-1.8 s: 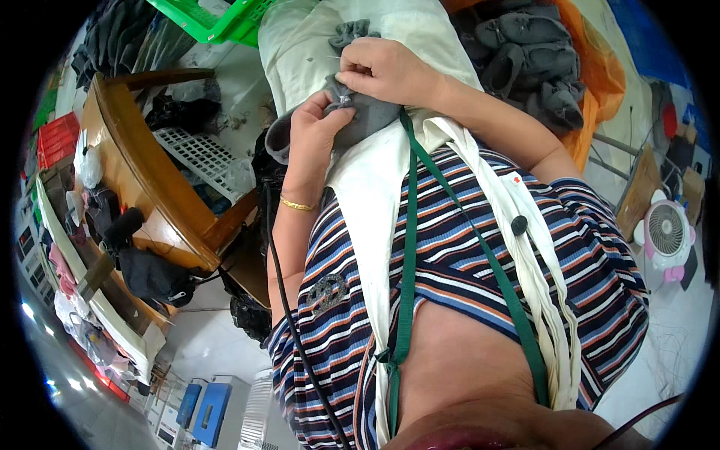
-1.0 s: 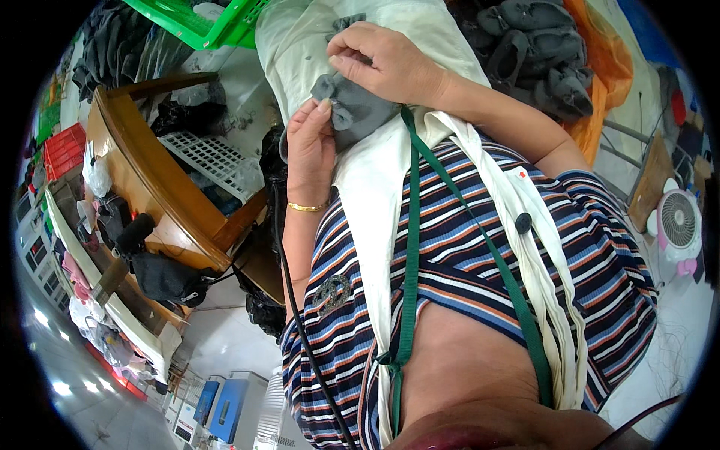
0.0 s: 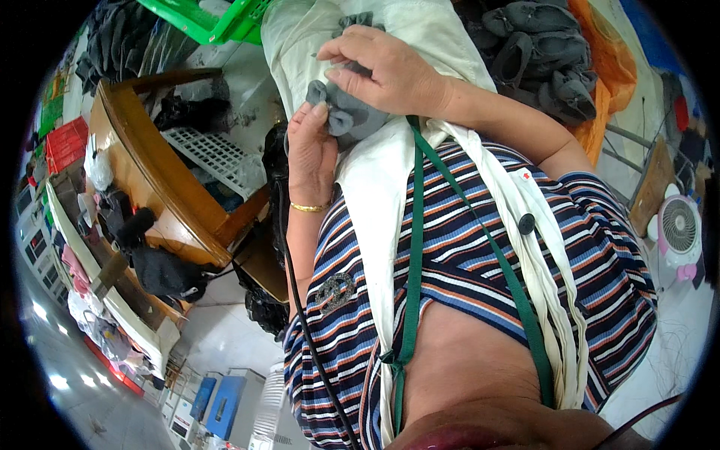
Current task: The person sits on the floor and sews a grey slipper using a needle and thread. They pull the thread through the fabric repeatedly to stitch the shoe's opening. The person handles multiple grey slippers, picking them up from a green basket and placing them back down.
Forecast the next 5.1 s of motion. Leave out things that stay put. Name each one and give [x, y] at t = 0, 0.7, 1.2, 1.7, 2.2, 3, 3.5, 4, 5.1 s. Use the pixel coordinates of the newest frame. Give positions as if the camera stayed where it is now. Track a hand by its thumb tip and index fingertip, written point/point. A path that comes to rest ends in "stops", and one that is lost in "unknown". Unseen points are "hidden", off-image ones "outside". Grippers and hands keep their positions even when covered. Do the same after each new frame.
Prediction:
grey slipper with bow: [350, 116] outside [484, 17] hidden hidden hidden hidden hidden hidden
grey fabric bow: hidden hidden hidden hidden [323, 22] [325, 66] [344, 77] [332, 91] [355, 111]
left hand: [317, 110]/[323, 100] [366, 63]/[365, 59] [344, 68]/[347, 71] [342, 81]/[349, 84] [310, 35]/[306, 32] [313, 76]/[317, 76] [344, 88]/[352, 78] [332, 101]/[328, 86] [343, 118]/[336, 105]
right hand: [335, 76]/[325, 58] [525, 14]/[498, 16] [502, 25]/[492, 33] [378, 36]/[372, 49] [393, 5]/[388, 16] [348, 56]/[340, 47] [348, 73]/[341, 67] [368, 57]/[357, 50] [370, 102]/[358, 104]

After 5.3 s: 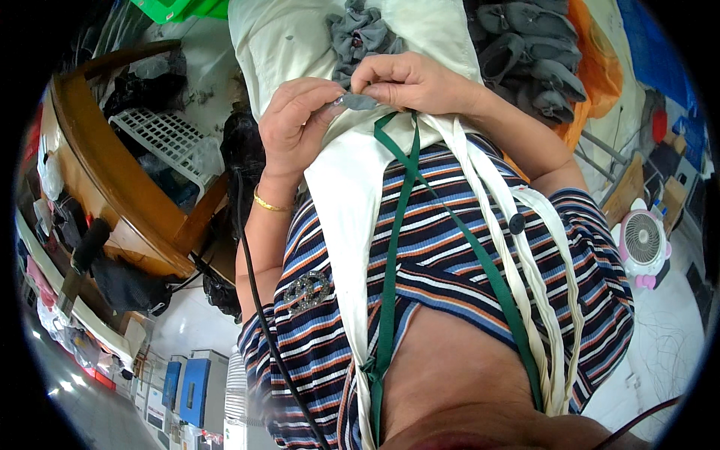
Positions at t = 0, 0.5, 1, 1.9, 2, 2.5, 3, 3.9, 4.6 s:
grey fabric bow: [353, 101] [361, 105] [361, 107] [324, 55] [336, 70] [374, 16] outside outside outside
sewing needle with thread: hidden hidden hidden hidden [334, 61] outside outside hidden outside
left hand: [341, 107]/[337, 93] [349, 110]/[348, 95] [358, 116]/[356, 101] [335, 56]/[329, 43] [331, 53]/[327, 42] [365, 20]/[366, 18] unknown
right hand: [366, 96]/[354, 98] [371, 99]/[365, 102] [362, 101]/[353, 87] [330, 98]/[330, 95] [349, 79]/[349, 79] [391, 21]/[390, 7] outside outside outside

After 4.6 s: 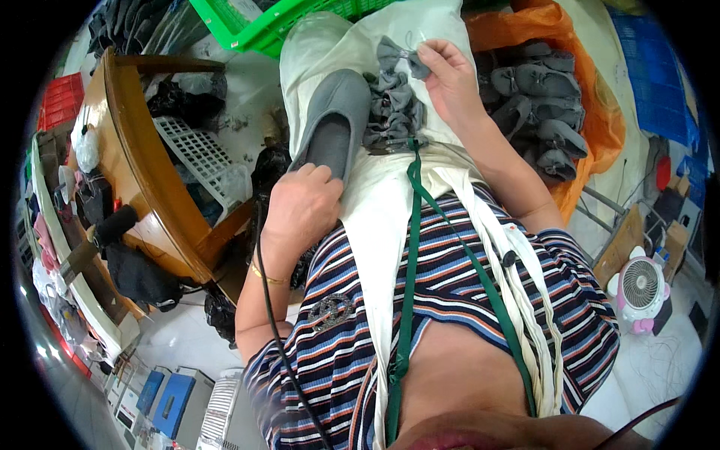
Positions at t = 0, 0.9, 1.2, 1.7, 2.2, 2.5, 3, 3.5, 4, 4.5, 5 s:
grey slipper: [333, 126] [338, 117] [338, 111] [342, 110] [344, 109] [346, 109] [348, 110] [345, 110] [342, 112] [320, 104] [372, 98]
grey fabric bow: [404, 57] [341, 132] [340, 132] [340, 133] [345, 133] [346, 134] [351, 136] [347, 136] [355, 140] [356, 112] [381, 111]
sewing needle with thread: [420, 39] [370, 95] [380, 124] [384, 103] [365, 115] [365, 115] [365, 116] [363, 119] [363, 112] hidden hidden
left hand: [334, 196]/[331, 192] [333, 113]/[346, 106] [332, 109]/[342, 101] [340, 111]/[344, 111] [344, 113]/[352, 113] [346, 114]/[351, 112] [349, 115]/[355, 116] [343, 117]/[351, 115] [354, 117]/[359, 114] [376, 112]/[370, 116] [383, 129]/[374, 114]
right hand: [424, 50]/[424, 46] [376, 116]/[372, 114] [394, 122]/[392, 120] [395, 104]/[389, 104] [376, 119]/[371, 114] [378, 118]/[372, 114] [375, 118]/[372, 116] [375, 121]/[369, 117] [366, 111]/[369, 107] [377, 100]/[381, 92] [422, 80]/[423, 87]

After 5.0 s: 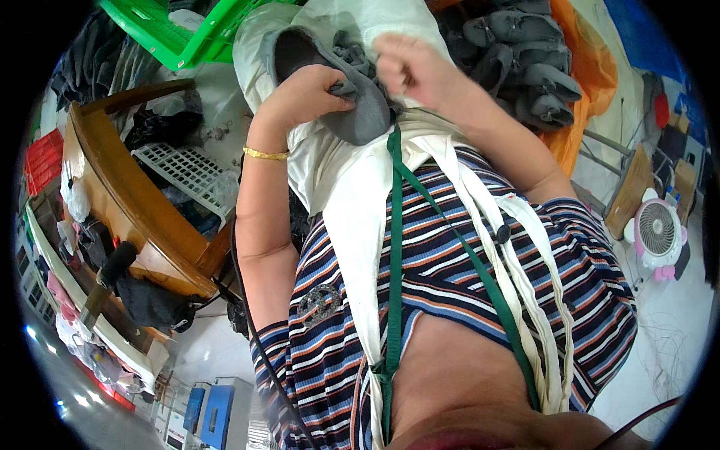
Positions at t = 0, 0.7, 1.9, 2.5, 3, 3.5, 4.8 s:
grey fabric bow: [343, 89] [349, 91] [328, 102] [332, 102] [333, 98] [340, 98] [356, 102]
sewing needle with thread: hidden [349, 76] [343, 102] [342, 102] [342, 101] hidden hidden
left hand: [349, 107]/[338, 93] [345, 104]/[339, 88] [317, 105]/[332, 107] [320, 107]/[336, 105] [319, 107]/[335, 105] [332, 111]/[334, 104] [343, 111]/[347, 108]
right hand: [377, 46]/[380, 54] [355, 74]/[355, 75] [358, 107]/[356, 110] [360, 107]/[353, 104] [363, 108]/[354, 104] [359, 112]/[353, 114] [362, 113]/[356, 113]

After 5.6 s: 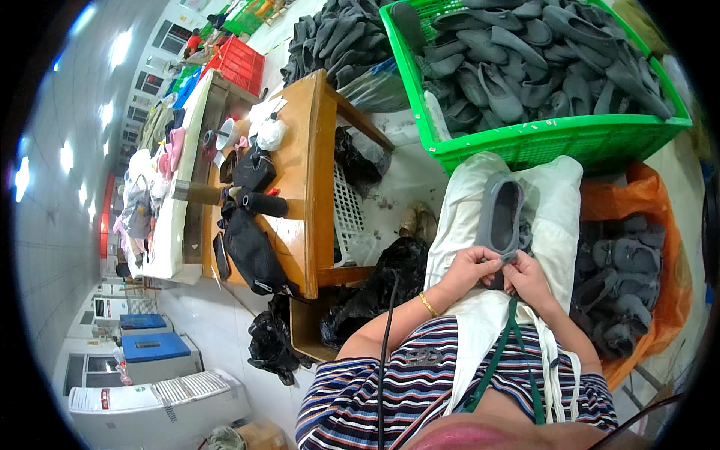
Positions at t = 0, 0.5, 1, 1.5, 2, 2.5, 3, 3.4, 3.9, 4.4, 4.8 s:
grey slipper: [502, 223] [500, 223] [503, 226] [505, 225] [504, 226] [505, 225] [500, 222] [501, 232] [495, 234] [494, 240] [492, 241]
grey fabric bow: [506, 258] [507, 257] [510, 265] [506, 271] [509, 271] [499, 267] [500, 273] [502, 278] [490, 278] stops
sewing needle with thread: hidden hidden hidden hidden hidden hidden hidden [516, 247] [500, 241] [500, 267] [490, 271]
left hand: [498, 262]/[500, 261] [497, 260]/[498, 259] [501, 268]/[502, 264] [503, 270]/[505, 266] [506, 272]/[503, 267] [502, 273]/[503, 262] [497, 280]/[499, 271] [492, 280]/[492, 272] [482, 278]/[483, 270] stops
right hand: [504, 265]/[502, 266] [506, 265]/[504, 267] [520, 249]/[509, 262] [508, 262]/[508, 264] [516, 259]/[518, 256] [508, 271]/[512, 269] [523, 251]/[518, 261] [521, 256]/[519, 254] [502, 252]/[499, 250] [508, 269]/[503, 267] [501, 276]/[497, 269]

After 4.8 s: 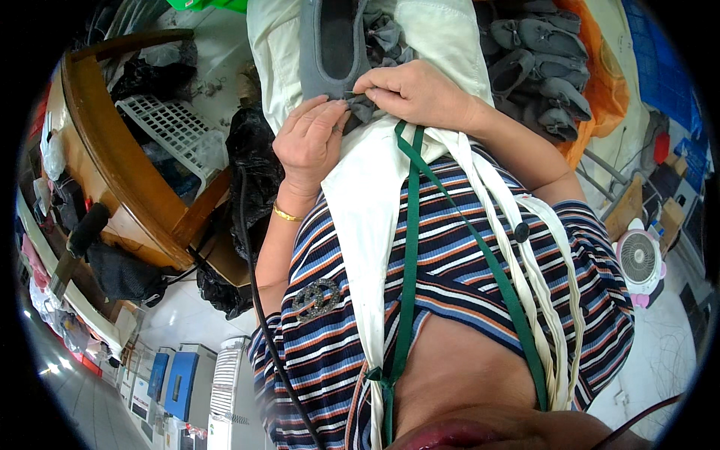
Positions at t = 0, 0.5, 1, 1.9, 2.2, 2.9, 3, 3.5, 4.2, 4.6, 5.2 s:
grey slipper: [334, 54] [333, 54] [329, 56] [326, 35] [315, 58] [333, 53] [333, 53] [335, 55] [334, 55] [334, 56] hidden
grey fabric bow: [356, 108] [355, 107] [345, 105] [347, 109] [345, 108] [344, 102] [344, 103] [344, 102] [343, 102] [341, 102] hidden
sewing needle with thread: [352, 94] [348, 96] hidden hidden hidden [347, 79] [348, 81] [347, 95] stops
right hand: [372, 94]/[361, 87] [367, 93]/[356, 89] [348, 92]/[353, 84] [323, 86]/[328, 79] [306, 58]/[315, 67] [356, 83]/[363, 75] [359, 88]/[363, 81] [364, 99]/[360, 94] [362, 98]/[357, 94] [356, 101]/[354, 95] [363, 100]/[354, 97]

